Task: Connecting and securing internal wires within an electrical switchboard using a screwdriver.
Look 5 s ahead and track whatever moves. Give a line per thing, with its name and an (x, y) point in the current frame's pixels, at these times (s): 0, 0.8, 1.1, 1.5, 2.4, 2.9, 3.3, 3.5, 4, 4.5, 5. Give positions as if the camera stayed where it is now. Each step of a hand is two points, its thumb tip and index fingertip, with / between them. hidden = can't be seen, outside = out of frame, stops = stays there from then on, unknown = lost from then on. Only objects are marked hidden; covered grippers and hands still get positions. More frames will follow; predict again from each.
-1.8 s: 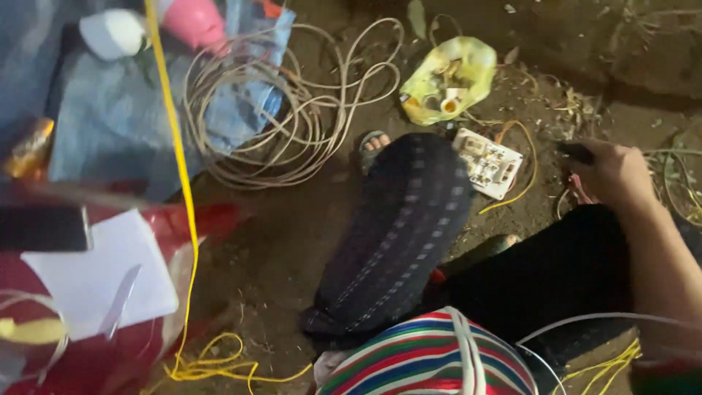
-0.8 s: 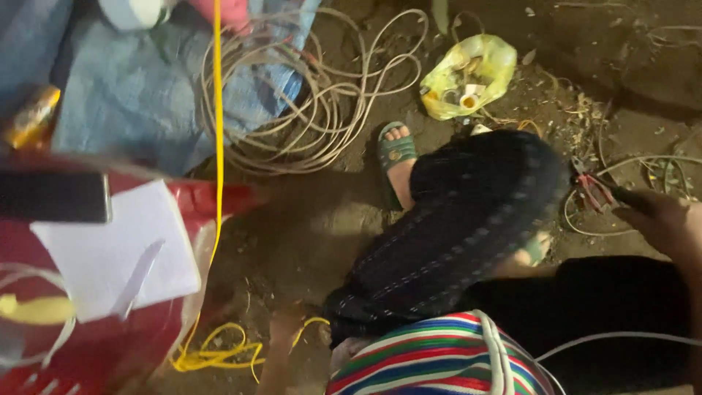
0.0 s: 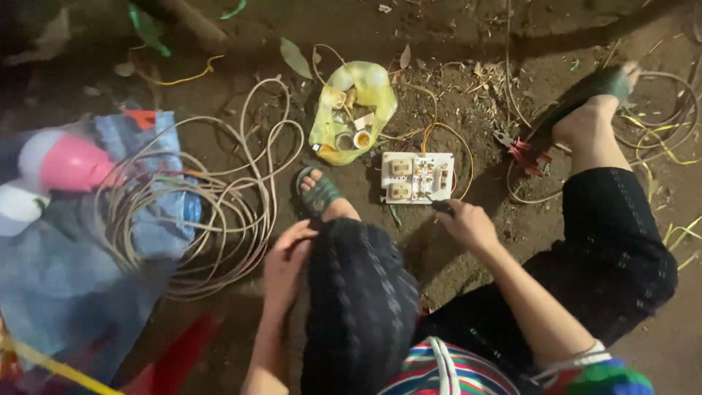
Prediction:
black-handled screwdriver: (441, 206) (420, 182) (469, 150) (649, 138) (428, 163) (431, 159) (429, 159) (427, 159) (415, 150) (421, 157) (421, 154)
left hand: (308, 244)/(308, 224) (396, 191)/(398, 187) (376, 177)/(379, 152) (332, 249)/(343, 203) (415, 166)/(417, 169) (425, 166)/(425, 168) (425, 166)/(424, 168) (421, 164)/(422, 169) (419, 167)/(423, 175) (419, 160)/(425, 172) (422, 160)/(426, 169)
right hand: (439, 218)/(446, 210) (422, 188)/(424, 183) (468, 165)/(473, 142) (655, 172)/(662, 133) (429, 172)/(432, 164) (429, 164)/(431, 157) (431, 164)/(431, 160) (426, 162)/(429, 164) (419, 156)/(425, 159) (426, 165)/(441, 166) (422, 157)/(435, 172)

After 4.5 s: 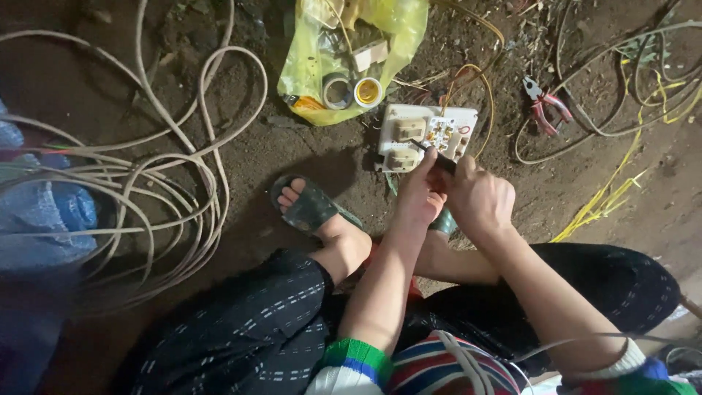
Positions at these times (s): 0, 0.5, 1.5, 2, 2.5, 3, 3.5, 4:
black-handled screwdriver: (441, 160) (443, 159) (441, 160) (439, 162) (434, 164) (423, 159) (437, 162) (442, 156)
left hand: (430, 149)/(433, 163) (436, 152)/(437, 164) (430, 148)/(439, 153) (430, 150)/(437, 154) (426, 149)/(432, 151) (429, 152)/(430, 155) (434, 147)/(440, 146) (429, 145)/(432, 150)
right hand: (447, 178)/(468, 181) (447, 170)/(458, 191) (445, 172)/(464, 177) (431, 171)/(447, 183) (438, 176)/(447, 187) (438, 175)/(446, 181) (438, 174)/(450, 184) (434, 168)/(451, 183)

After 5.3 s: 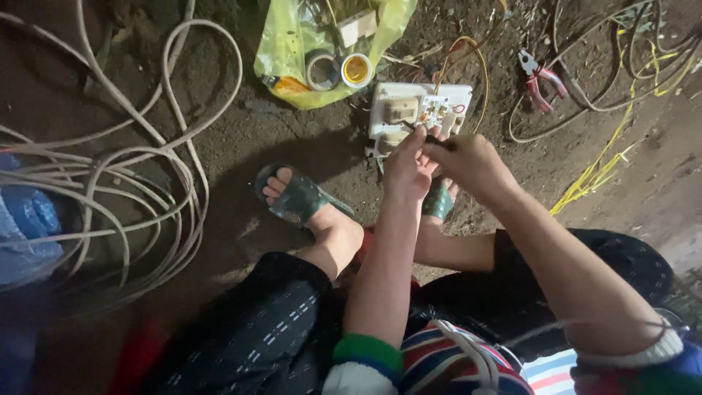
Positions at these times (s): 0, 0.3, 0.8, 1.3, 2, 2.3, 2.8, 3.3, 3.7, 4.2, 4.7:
right hand: (427, 162)/(441, 166) (434, 154)/(445, 168) (424, 157)/(436, 169) (423, 161)/(436, 162) (420, 154)/(438, 158) (433, 147)/(449, 161) (427, 155)/(447, 159) (444, 160)/(448, 144) (418, 152)/(438, 149) (437, 164)/(438, 145) (431, 159)/(419, 145)

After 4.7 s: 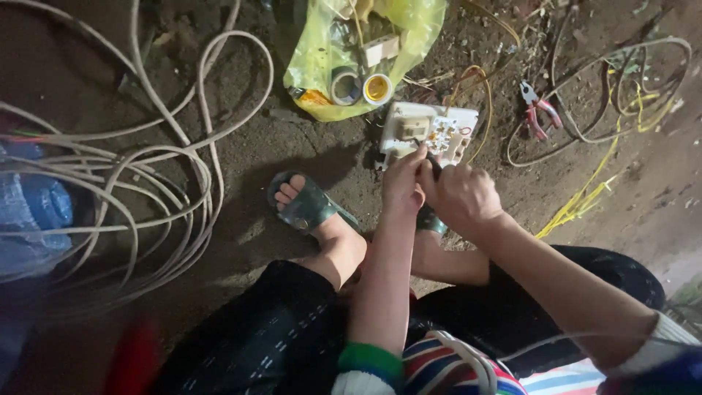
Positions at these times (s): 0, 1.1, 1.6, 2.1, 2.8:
black-handled screwdriver: (433, 163) (429, 151) (437, 157) (443, 157) (447, 157)
left hand: (420, 146)/(422, 151) (417, 150)/(427, 143) (431, 157)/(434, 151) (434, 158)/(436, 147) (432, 155)/(432, 146)
right hand: (438, 175)/(427, 162) (431, 172)/(442, 162) (447, 163)/(463, 165) (454, 166)/(455, 165) (452, 170)/(457, 159)

